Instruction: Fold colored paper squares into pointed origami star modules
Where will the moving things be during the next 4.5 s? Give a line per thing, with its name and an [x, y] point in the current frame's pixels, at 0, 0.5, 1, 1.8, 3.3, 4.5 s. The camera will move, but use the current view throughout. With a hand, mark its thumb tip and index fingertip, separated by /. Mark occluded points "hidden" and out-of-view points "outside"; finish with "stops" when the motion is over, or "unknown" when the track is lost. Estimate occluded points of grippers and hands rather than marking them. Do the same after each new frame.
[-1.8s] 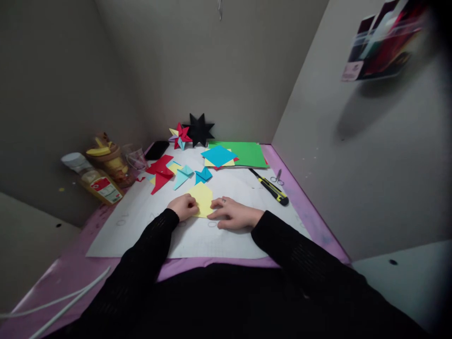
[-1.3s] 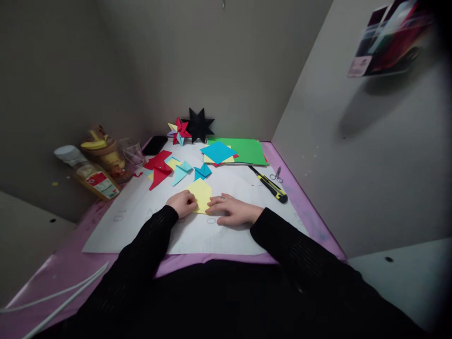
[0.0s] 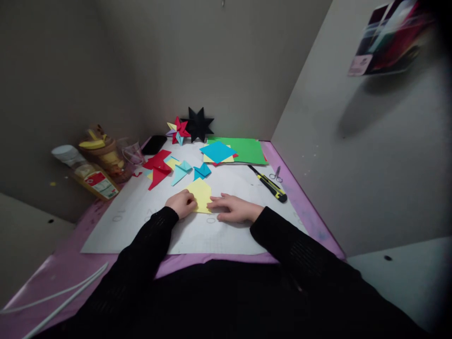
right hand: [219, 220]/[207, 210] [219, 222]/[210, 219] [219, 221]/[208, 218] [216, 225]/[204, 211] unknown

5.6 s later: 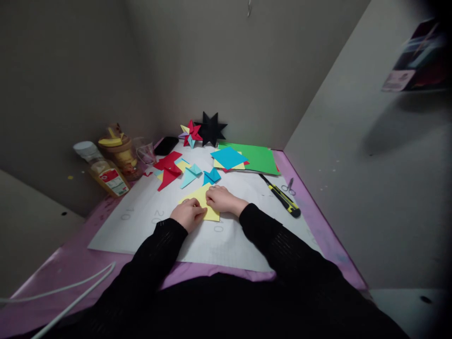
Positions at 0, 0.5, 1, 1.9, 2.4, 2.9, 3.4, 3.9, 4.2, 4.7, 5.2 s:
left hand: [207, 211]/[205, 213] [207, 210]/[205, 213] [208, 210]/[206, 212] [215, 218]/[214, 212] [215, 216]/[214, 212] [205, 211]/[203, 198] [201, 209]/[201, 201] [201, 208]/[201, 204] [201, 209]/[201, 205] [201, 209]/[201, 205] [196, 210]/[196, 200]
right hand: [208, 200]/[209, 202] [209, 201]/[209, 202] [210, 202]/[209, 201] [231, 218]/[217, 220] [229, 219]/[218, 221] [230, 220]/[217, 220] [227, 221]/[214, 221] [228, 222]/[219, 227] [232, 221]/[220, 221] [226, 222]/[217, 225] [220, 223]/[206, 221]

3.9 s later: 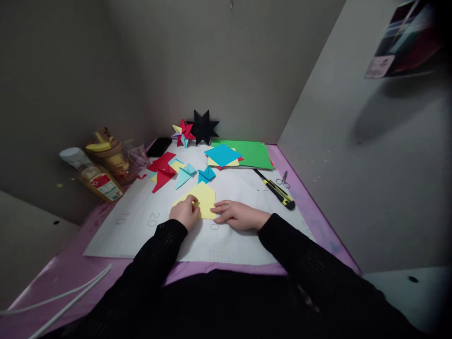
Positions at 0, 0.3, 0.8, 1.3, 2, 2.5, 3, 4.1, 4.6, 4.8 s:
yellow paper sheet: [201, 201] [201, 201] [201, 201] [200, 201] [196, 204] [191, 201] [191, 202] [191, 202] [191, 204] [191, 199]
left hand: [197, 208]/[197, 203] [196, 208]/[197, 204] [197, 208]/[197, 204] [192, 210]/[191, 199] [186, 207]/[187, 207] [206, 226]/[210, 218] [208, 230]/[210, 220] [207, 237]/[207, 213] [188, 226]/[183, 215] [210, 223]/[211, 200]
right hand: [223, 220]/[214, 224] [227, 218]/[215, 219] [221, 219]/[212, 223] [216, 220]/[202, 220] [213, 212]/[197, 205] [215, 212]/[206, 210] [217, 212]/[209, 214] [219, 220]/[210, 222] stops

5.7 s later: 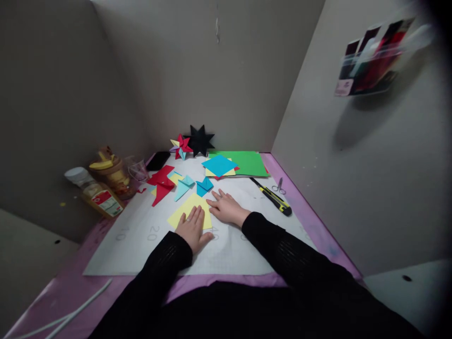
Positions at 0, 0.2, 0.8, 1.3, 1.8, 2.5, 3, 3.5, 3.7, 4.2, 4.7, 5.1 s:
yellow paper sheet: [191, 213] [192, 212] [191, 212] [192, 213] [194, 212] [191, 213] [193, 211] [199, 217] [197, 220] [199, 216] [218, 211] [215, 199]
left hand: [211, 233]/[204, 211] [212, 233]/[205, 211] [213, 233]/[205, 210] [193, 232]/[187, 211] [199, 231]/[197, 208] [201, 229]/[197, 209] [194, 220]/[193, 208] [189, 214]/[186, 202] [191, 217]/[191, 213] [181, 209]/[184, 203] [227, 200]/[223, 197] [209, 189]/[207, 190]
right hand: [211, 209]/[207, 200] [214, 211]/[208, 198] [217, 237]/[202, 223] [221, 237]/[207, 231] [220, 237]/[208, 231] [213, 219]/[205, 207] [210, 221]/[203, 205] [218, 206]/[215, 195] [217, 207]/[216, 205] [218, 201]/[218, 196] [231, 188]/[231, 180] [222, 195]/[222, 196]

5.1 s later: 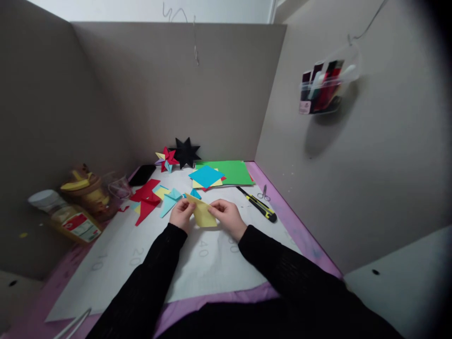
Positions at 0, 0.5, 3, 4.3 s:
yellow paper sheet: [202, 213] [204, 213] [204, 203] [207, 227]
left hand: [196, 203]/[194, 204] [202, 208]/[201, 207] [196, 205]/[196, 213] [199, 206]/[196, 213]
right hand: [209, 209]/[209, 209] [213, 208]/[210, 209] [208, 194]/[212, 200] [203, 209]/[206, 212]

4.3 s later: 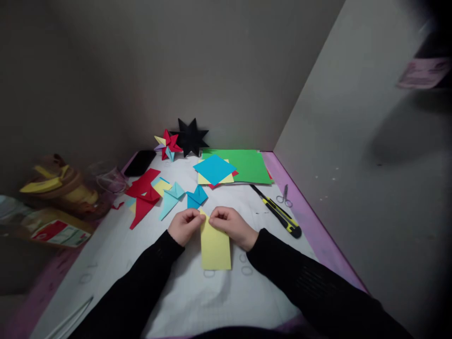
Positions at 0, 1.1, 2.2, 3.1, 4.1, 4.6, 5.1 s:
yellow paper sheet: [215, 245] [214, 260] [210, 242] [219, 233] [195, 224] [202, 208] [197, 215]
left hand: [205, 215]/[201, 222] [202, 216]/[200, 223] [202, 214]/[197, 226] [206, 219]/[204, 221] [173, 206]/[206, 209] [189, 211]/[187, 218] [183, 216]/[183, 208]
right hand: [209, 221]/[214, 224] [209, 227]/[213, 229] [207, 218]/[212, 223] [212, 211]/[216, 217] [223, 206]/[220, 206] [226, 198]/[227, 201] [224, 205]/[221, 198]

